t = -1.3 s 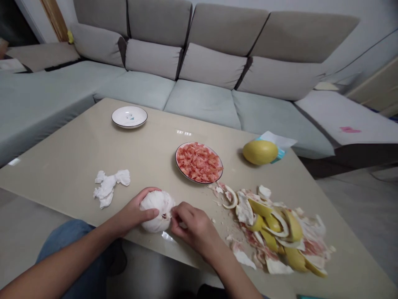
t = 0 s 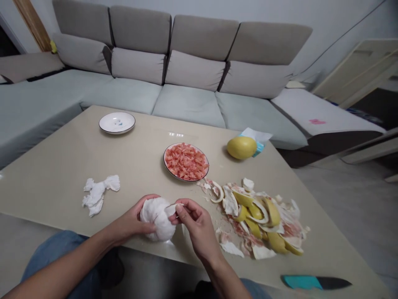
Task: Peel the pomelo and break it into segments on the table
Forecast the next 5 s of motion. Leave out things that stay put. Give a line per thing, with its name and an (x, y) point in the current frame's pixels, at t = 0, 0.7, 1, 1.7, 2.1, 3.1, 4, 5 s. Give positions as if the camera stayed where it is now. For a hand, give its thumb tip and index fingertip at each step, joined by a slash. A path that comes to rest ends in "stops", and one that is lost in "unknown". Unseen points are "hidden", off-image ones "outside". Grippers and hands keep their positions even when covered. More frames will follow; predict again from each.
peeled pomelo: (158, 219) (161, 224) (155, 222) (155, 224) (156, 223) (157, 223) (155, 224) (157, 240)
left hand: (156, 225)/(159, 199) (159, 235)/(160, 203) (156, 230)/(157, 202) (151, 232)/(155, 204) (153, 230)/(155, 202) (155, 231)/(159, 205) (153, 233)/(156, 206) (153, 253)/(167, 223)
right hand: (177, 204)/(174, 207) (193, 207)/(188, 202) (167, 223)/(164, 216) (192, 205)/(188, 206) (173, 215)/(170, 217) (169, 220)/(168, 227) (171, 212)/(168, 217) (173, 224)/(168, 227)

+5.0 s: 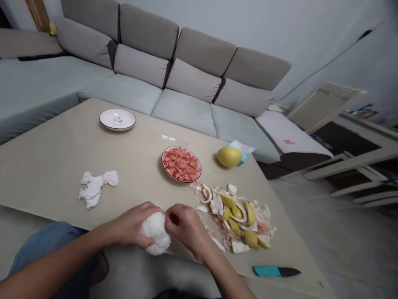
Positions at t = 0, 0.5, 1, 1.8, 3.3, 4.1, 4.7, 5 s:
peeled pomelo: (155, 233) (154, 233) (156, 236) (158, 234) (168, 209) (160, 216) (161, 219) (158, 220)
left hand: (152, 244)/(165, 218) (150, 243)/(162, 217) (149, 245)/(164, 220) (150, 245)/(167, 217) (163, 212)/(157, 194) (161, 210)/(157, 200) stops
right hand: (170, 219)/(166, 221) (164, 220)/(163, 225) (170, 221)/(164, 219) (186, 218)/(177, 217) (177, 217)/(171, 210) (170, 222)/(170, 203) (175, 222)/(170, 212) (172, 227)/(166, 214)

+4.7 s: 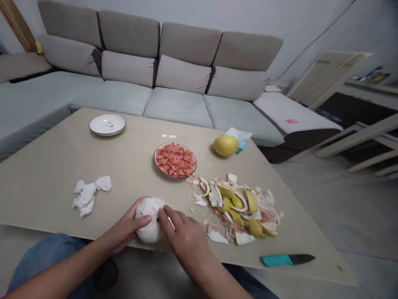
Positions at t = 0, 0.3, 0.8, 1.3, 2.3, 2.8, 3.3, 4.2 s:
peeled pomelo: (151, 219) (150, 221) (149, 220) (150, 221) (152, 228) (147, 212) (144, 209) (139, 203)
left hand: (152, 214)/(154, 198) (151, 212)/(152, 201) (152, 210)/(151, 201) (154, 214)/(153, 204) (154, 221)/(156, 208) (144, 211)/(146, 194) (149, 218)/(140, 193) (128, 195)/(134, 182)
right hand: (166, 220)/(160, 211) (164, 226)/(157, 213) (162, 224)/(160, 225) (167, 217)/(164, 217) (170, 202)/(166, 208) (163, 209)/(159, 210) (160, 211)/(157, 215) (194, 197)/(190, 194)

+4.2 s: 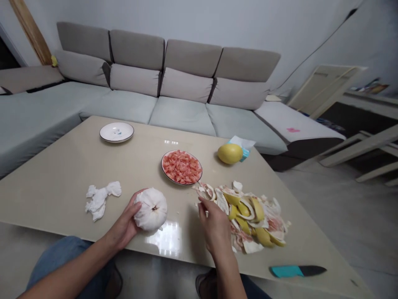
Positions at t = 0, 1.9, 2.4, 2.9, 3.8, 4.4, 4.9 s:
peeled pomelo: (150, 208) (156, 220) (156, 217) (163, 218) (168, 215) (167, 210) (159, 215)
left hand: (141, 200)/(144, 188) (152, 235)/(164, 208) (153, 231)/(162, 205) (158, 226)/(172, 210) (162, 222)/(177, 208) (157, 201)/(160, 190) (154, 214)/(157, 196)
right hand: (202, 204)/(197, 201) (163, 231)/(161, 202) (160, 225)/(157, 206) (166, 222)/(166, 208) (169, 222)/(167, 209) (176, 209)/(172, 205) (171, 216)/(167, 208)

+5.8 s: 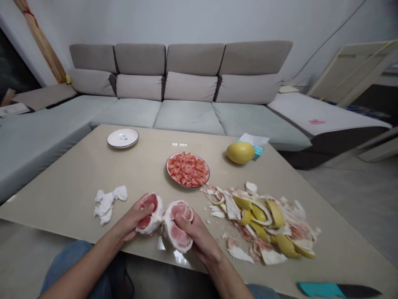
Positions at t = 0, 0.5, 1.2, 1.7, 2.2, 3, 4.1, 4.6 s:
peeled pomelo: (178, 224) (182, 212) (176, 213) (166, 217) (166, 219) (161, 227) (161, 219) (155, 220)
pomelo half: (149, 213) (126, 187) (126, 191) stops
left hand: (155, 203)/(157, 199) (132, 180)/(128, 173) (172, 218)/(173, 206) (169, 217)/(167, 206) (171, 215)/(170, 210) (161, 222)/(162, 227) (163, 215)/(163, 208) (157, 208)/(163, 216)
right hand: (177, 212)/(174, 208) (180, 201)/(178, 199) (175, 210)/(179, 198) (172, 218)/(171, 207) (172, 218)/(171, 214) (167, 221)/(164, 218) (168, 212)/(174, 205) (174, 214)/(172, 217)

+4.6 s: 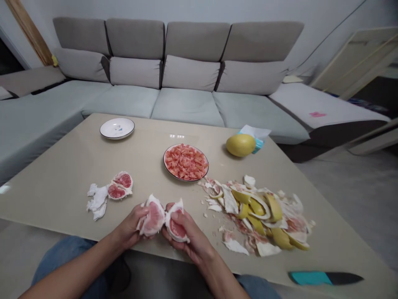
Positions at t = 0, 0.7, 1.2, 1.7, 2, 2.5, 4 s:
peeled pomelo: (151, 217) (155, 214) (158, 212) (158, 216) (160, 216) (161, 220) (160, 228)
pomelo wedge: (177, 223) (180, 210) (187, 207) stops
left hand: (153, 205)/(160, 211) (159, 216)/(157, 199) (156, 204)/(162, 200) (166, 227)/(162, 203) (162, 218)/(164, 205) (162, 217)/(164, 211) (160, 220)/(162, 212)
right hand: (171, 212)/(169, 213) (178, 214)/(180, 200) (157, 228)/(164, 197) (163, 231)/(161, 203) (163, 219)/(163, 207) (163, 216)/(163, 221) (168, 216)/(163, 225)

